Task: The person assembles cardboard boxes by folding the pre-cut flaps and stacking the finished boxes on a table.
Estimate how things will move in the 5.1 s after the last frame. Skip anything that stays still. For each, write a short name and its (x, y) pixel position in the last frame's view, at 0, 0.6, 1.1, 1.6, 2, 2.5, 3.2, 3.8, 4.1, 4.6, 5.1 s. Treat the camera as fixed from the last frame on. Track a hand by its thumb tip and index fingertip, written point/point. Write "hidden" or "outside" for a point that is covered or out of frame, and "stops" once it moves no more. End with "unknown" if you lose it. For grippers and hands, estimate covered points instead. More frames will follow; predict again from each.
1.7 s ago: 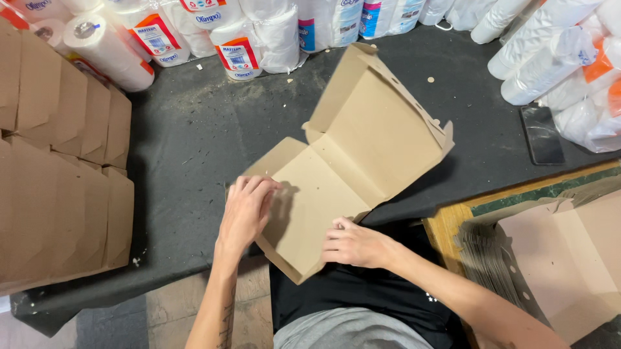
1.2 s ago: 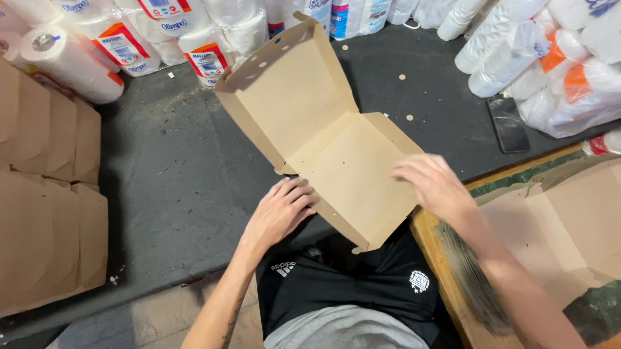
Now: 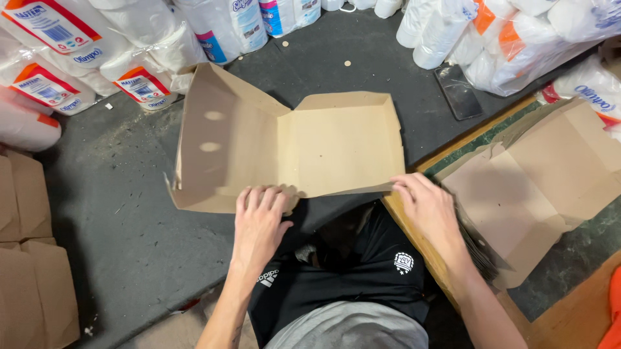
brown cardboard box: (289, 147) (289, 143) (281, 141) (275, 137) (241, 123) (242, 121) (240, 122) stops
left hand: (289, 226)/(285, 201) (265, 205)/(270, 204) (271, 200)/(273, 207) (231, 230)/(226, 214) (260, 239)/(269, 232) (307, 197)/(303, 188) (216, 239)/(219, 231) (217, 227)/(222, 221) (230, 225)/(236, 219) (224, 231)/(228, 223) (224, 230)/(220, 225)
right hand: (396, 190)/(391, 185) (312, 195)/(310, 190) (300, 196)/(302, 195) (296, 192)/(295, 193) (305, 165)/(292, 139) (324, 197)/(319, 181) (318, 197)/(308, 182) (311, 200)/(303, 189) (311, 200)/(302, 190) (297, 149)/(298, 121) (294, 133)/(297, 95)

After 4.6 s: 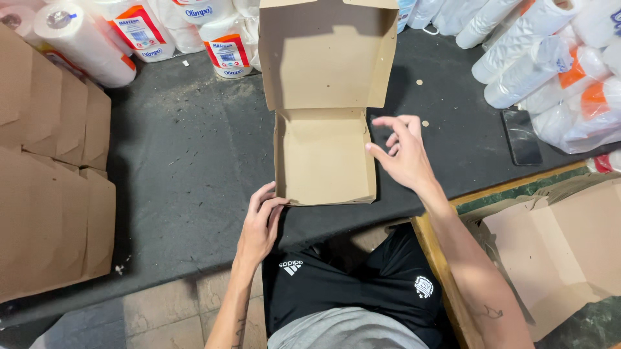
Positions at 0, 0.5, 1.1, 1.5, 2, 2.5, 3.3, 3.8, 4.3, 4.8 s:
brown cardboard box: (323, 109) (324, 110) (324, 156) (324, 157) (265, 164) outside outside hidden hidden hidden
brown cardboard box: (561, 252) (561, 252) (561, 252) (561, 252) (561, 252) (561, 252) (561, 252) (561, 252) (561, 252) (577, 249)
left hand: (278, 207)/(285, 201) (280, 207)/(278, 201) (269, 185)/(276, 187) (297, 198)/(277, 186) (244, 237)/(228, 221) outside outside (309, 215)/(309, 215) (351, 223)/(352, 220) (353, 225)/(352, 221)
right hand: (370, 149)/(378, 123) (370, 133)/(383, 98) (391, 152)/(382, 154) (366, 180)/(371, 160) (342, 210)/(337, 178) (343, 193)/(342, 186) (340, 197)/(342, 201) outside/(438, 335) outside (512, 270)/(511, 272)

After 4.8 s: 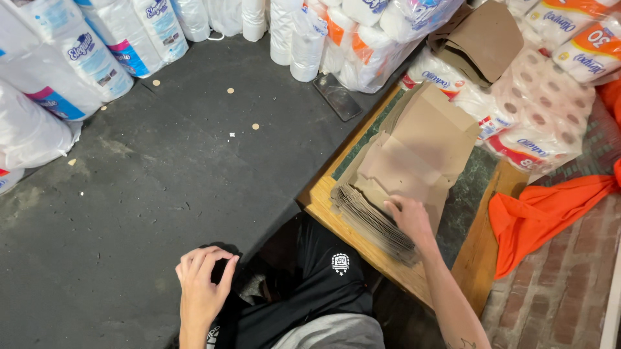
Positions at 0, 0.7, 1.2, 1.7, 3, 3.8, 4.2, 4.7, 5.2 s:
brown cardboard box: (419, 160) (419, 181) (420, 207) (292, 190) (177, 207) (192, 185) (203, 185) (211, 179) (205, 176)
left hand: (237, 263)/(233, 260) (237, 265)/(234, 264) (252, 255)/(320, 242) (148, 288)/(153, 267) (191, 262)/(191, 264) (198, 261)/(197, 245) (128, 326)/(127, 314) (118, 323)/(120, 309) (129, 307)/(134, 291)

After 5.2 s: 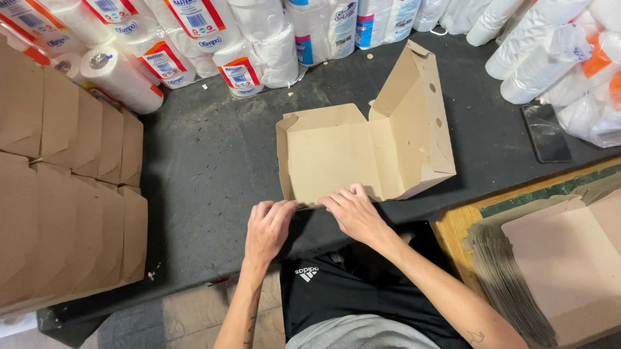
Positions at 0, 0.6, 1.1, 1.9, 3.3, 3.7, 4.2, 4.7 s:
brown cardboard box: (374, 147) (331, 179) (329, 159) (329, 151) (353, 156) (349, 154) (346, 145) (334, 124)
left hand: (288, 211)/(296, 202) (267, 200)/(281, 194) (326, 217)/(323, 211) (356, 201)/(346, 196) (329, 203)/(328, 212) (329, 202)/(328, 212) (287, 223)/(284, 207) (328, 236)/(339, 225)
right hand: (326, 207)/(324, 204) (337, 256)/(339, 261) (393, 216)/(385, 201) (423, 219)/(419, 214) (355, 202)/(358, 203) (355, 201)/(358, 202) (354, 196)/(352, 195) (375, 205)/(366, 164)

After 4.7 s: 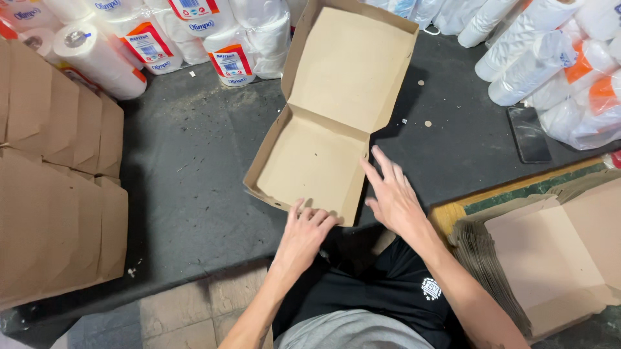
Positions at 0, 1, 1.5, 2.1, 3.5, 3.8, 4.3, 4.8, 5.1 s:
brown cardboard box: (330, 121) (330, 124) (329, 126) (328, 125) (339, 126) (331, 171) (330, 175) (271, 181) outside
left hand: (320, 235)/(332, 224) (269, 220)/(272, 215) (267, 216)/(273, 210) (275, 213)/(280, 211) (282, 214)/(285, 210) (252, 205)/(269, 195) (297, 202)/(282, 191) (247, 247)/(224, 248) outside
right hand: (368, 204)/(361, 163) (361, 216)/(362, 209) (360, 218)/(361, 213) (364, 222)/(364, 215) (380, 160)/(392, 138) (406, 175)/(394, 168) (367, 190)/(378, 173) (335, 216)/(326, 194) (346, 188)/(345, 174)

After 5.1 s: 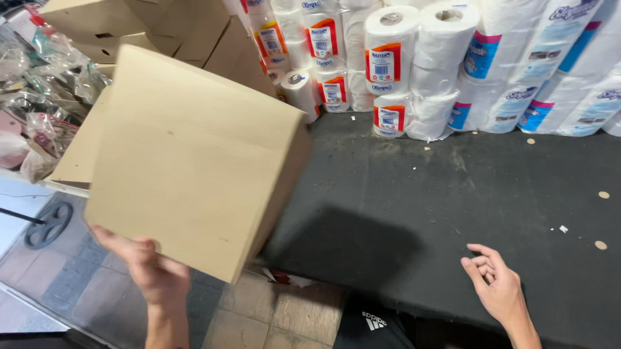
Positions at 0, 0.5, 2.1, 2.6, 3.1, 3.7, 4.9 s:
brown cardboard box: (194, 160) (99, 117) hidden hidden hidden hidden hidden
brown cardboard box: hidden hidden outside outside outside (606, 300) (575, 261)
left hand: (152, 240)/(90, 216) (44, 157)/(36, 169) unknown
right hand: (467, 263)/(470, 249) (454, 272)/(453, 272) outside outside unknown

